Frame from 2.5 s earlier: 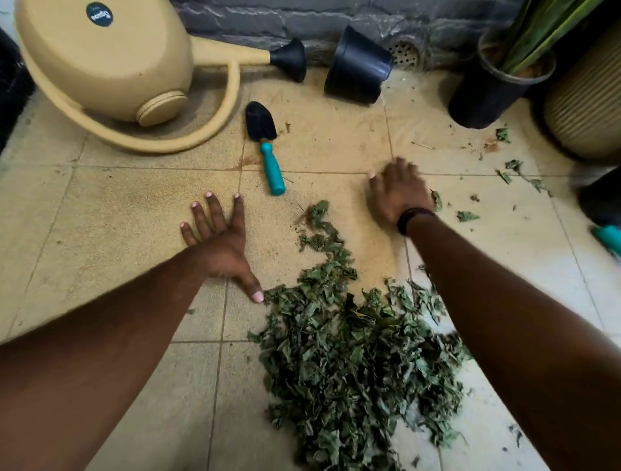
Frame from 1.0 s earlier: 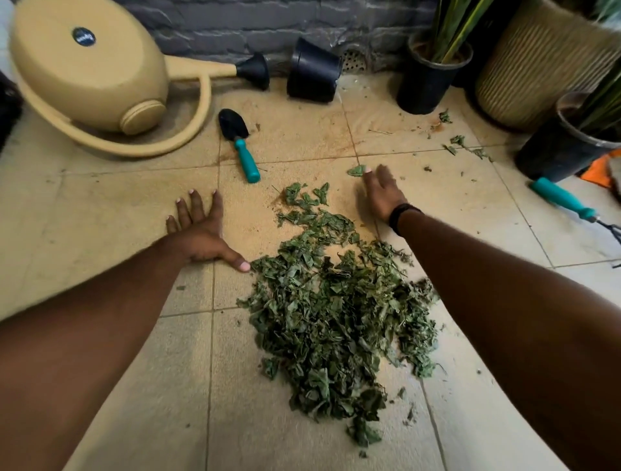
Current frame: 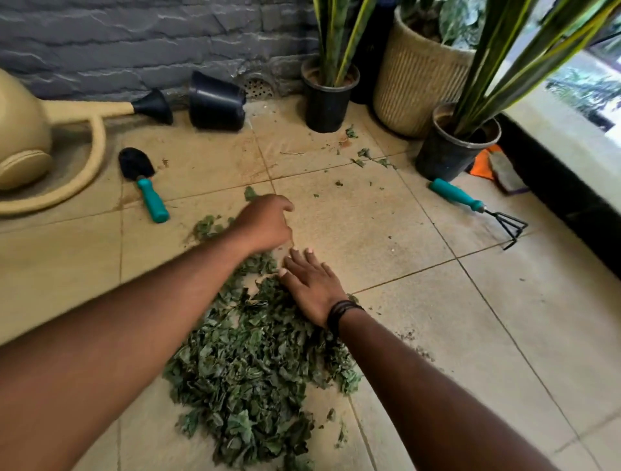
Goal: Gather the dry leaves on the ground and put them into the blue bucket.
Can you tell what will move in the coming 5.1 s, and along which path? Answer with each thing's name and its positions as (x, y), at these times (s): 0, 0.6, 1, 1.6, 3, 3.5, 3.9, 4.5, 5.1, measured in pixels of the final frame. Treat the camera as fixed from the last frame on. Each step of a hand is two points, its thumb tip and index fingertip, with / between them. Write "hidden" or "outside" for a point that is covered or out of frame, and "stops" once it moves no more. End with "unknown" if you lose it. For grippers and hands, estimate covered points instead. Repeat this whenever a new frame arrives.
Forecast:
pile of dry green leaves: (252, 369) (287, 329) (287, 329) (287, 329) (287, 329) (287, 329) (270, 334) (241, 342) (239, 357)
left hand: (287, 232)/(290, 203) (317, 264)/(295, 189) (320, 265)/(297, 188) (319, 265)/(298, 187) (317, 265)/(294, 194) unknown
right hand: (284, 270)/(285, 254) (393, 238)/(424, 227) (379, 213)/(408, 199) (341, 180)/(358, 163) (257, 158)/(258, 146) (230, 184)/(234, 177) unknown

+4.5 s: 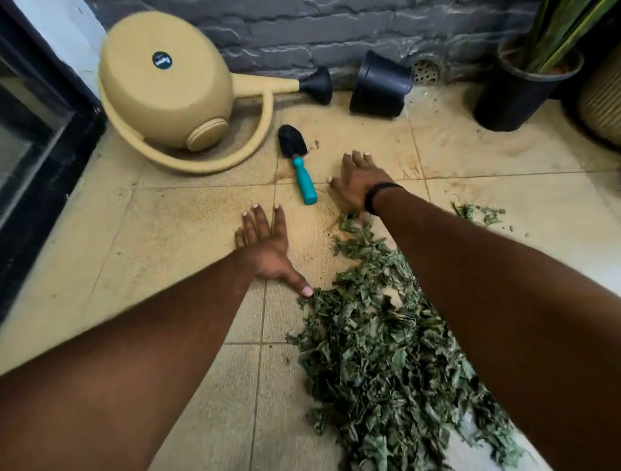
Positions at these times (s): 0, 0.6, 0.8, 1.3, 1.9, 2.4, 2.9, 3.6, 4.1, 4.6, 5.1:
pile of dry green leaves: (388, 359) (375, 370) (381, 370) (379, 373) (395, 358) (393, 362) (386, 377) (395, 369) (391, 365) (397, 368) (401, 368)
left hand: (312, 297)/(276, 207) (313, 297)/(277, 206) (315, 297)/(279, 207) (314, 296)/(277, 205) (318, 299)/(281, 206) (317, 299)/(281, 205) (322, 289)/(283, 206) (317, 272)/(297, 229) (344, 299)/(353, 255) (354, 294)/(351, 258) (348, 296)/(347, 258)
right hand: (330, 180)/(346, 157) (352, 235)/(370, 213) (370, 203)/(385, 189) (346, 245)/(346, 231) (435, 252)/(434, 228) (401, 219)/(401, 198) (373, 241)/(371, 223) (516, 320)/(517, 291) (505, 394)/(535, 351) (497, 404)/(534, 370) outside/(519, 435)

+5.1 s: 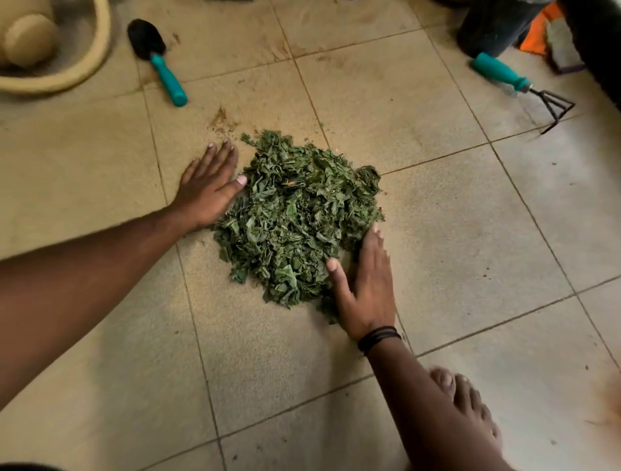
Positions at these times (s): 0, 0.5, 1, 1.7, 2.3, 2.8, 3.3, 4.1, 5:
pile of dry green leaves: (296, 218) (284, 208) (290, 219) (287, 255) (277, 248) (270, 265) (250, 269) hidden hidden
handful of dry green leaves: hidden hidden hidden (302, 175) (272, 187) (273, 184) (283, 189) (320, 134) hidden
left hand: (242, 178)/(235, 147) (239, 174)/(234, 146) (290, 188)/(283, 150) (313, 122)/(320, 136) (270, 154)/(274, 153) (288, 146)/(290, 159) (279, 151)/(285, 155) (252, 89)/(291, 87) unknown
right hand: (327, 266)/(377, 230) (312, 220)/(365, 172) (316, 196)/(342, 169) (287, 185)/(296, 147) (306, 209)/(314, 180) (269, 194)/(287, 151) (299, 227)/(308, 206) (346, 104)/(324, 105) unknown

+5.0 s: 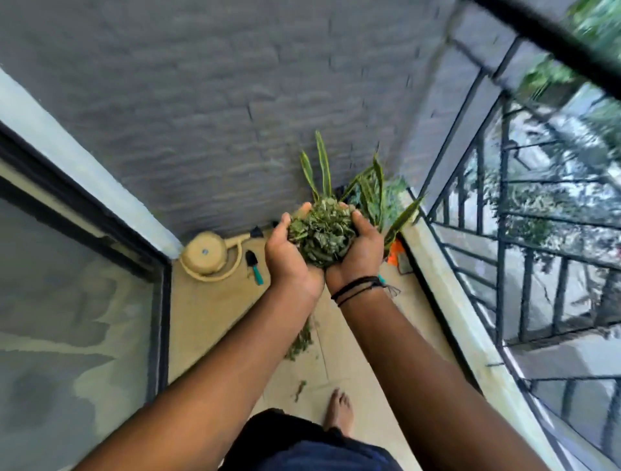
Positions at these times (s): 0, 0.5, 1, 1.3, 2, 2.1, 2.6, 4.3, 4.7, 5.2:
handful of dry green leaves: (322, 233) (457, 228) outside hidden hidden hidden hidden outside stops
left hand: (290, 216)/(315, 208) (439, 194)/(479, 196) outside unknown
right hand: (352, 215)/(339, 209) (526, 228)/(521, 211) outside unknown

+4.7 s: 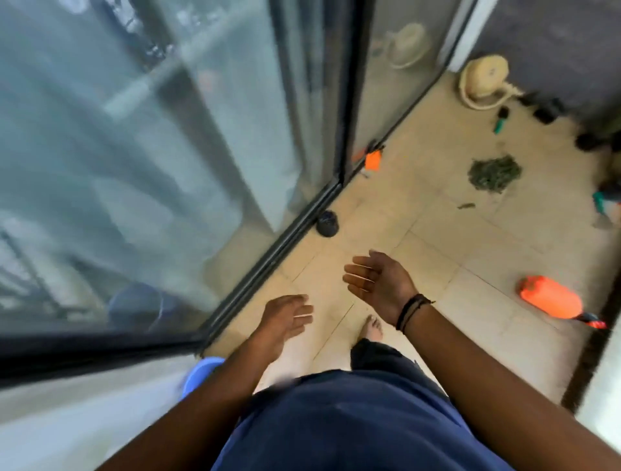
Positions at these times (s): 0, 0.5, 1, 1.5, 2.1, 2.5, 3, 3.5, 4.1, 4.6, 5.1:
small dry leaf scrap: (255, 353) (284, 335) (303, 324) (291, 331) (222, 388) hidden hidden hidden hidden hidden hidden
left hand: (304, 302)/(309, 300) (340, 288)/(346, 282) (308, 328)/(302, 326) (289, 338)/(291, 335) (219, 389)/(219, 384) (322, 258)/(326, 257) (462, 153)/(459, 160) (543, 106)/(547, 107) (476, 183)/(477, 184) (471, 190)/(466, 162) (472, 191)/(467, 161)
right hand: (368, 253)/(354, 263) (377, 256)/(370, 260) unknown

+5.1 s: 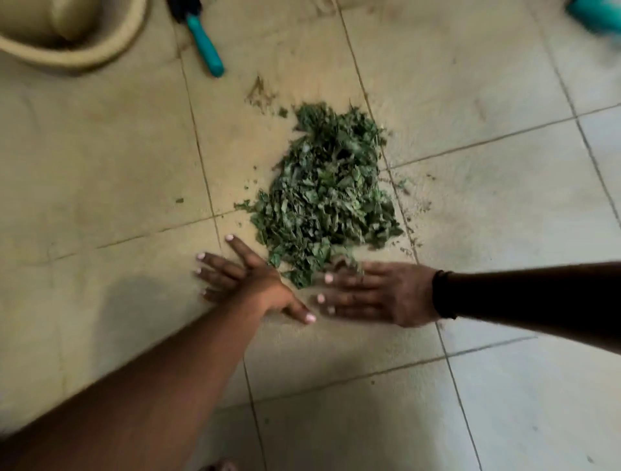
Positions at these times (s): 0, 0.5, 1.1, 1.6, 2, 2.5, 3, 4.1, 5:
pile of dry green leaves: (325, 189) (315, 177) (338, 204) (344, 179) (349, 175) (327, 196) (333, 233) hidden hidden
handful of dry green leaves: hidden hidden hidden hidden hidden hidden (334, 181) (359, 113) hidden
left hand: (314, 316)/(221, 240) (323, 271)/(238, 234) (328, 266)/(277, 233) unknown
right hand: (365, 303)/(327, 295) (320, 232)/(304, 194) (255, 141)/(263, 108) unknown

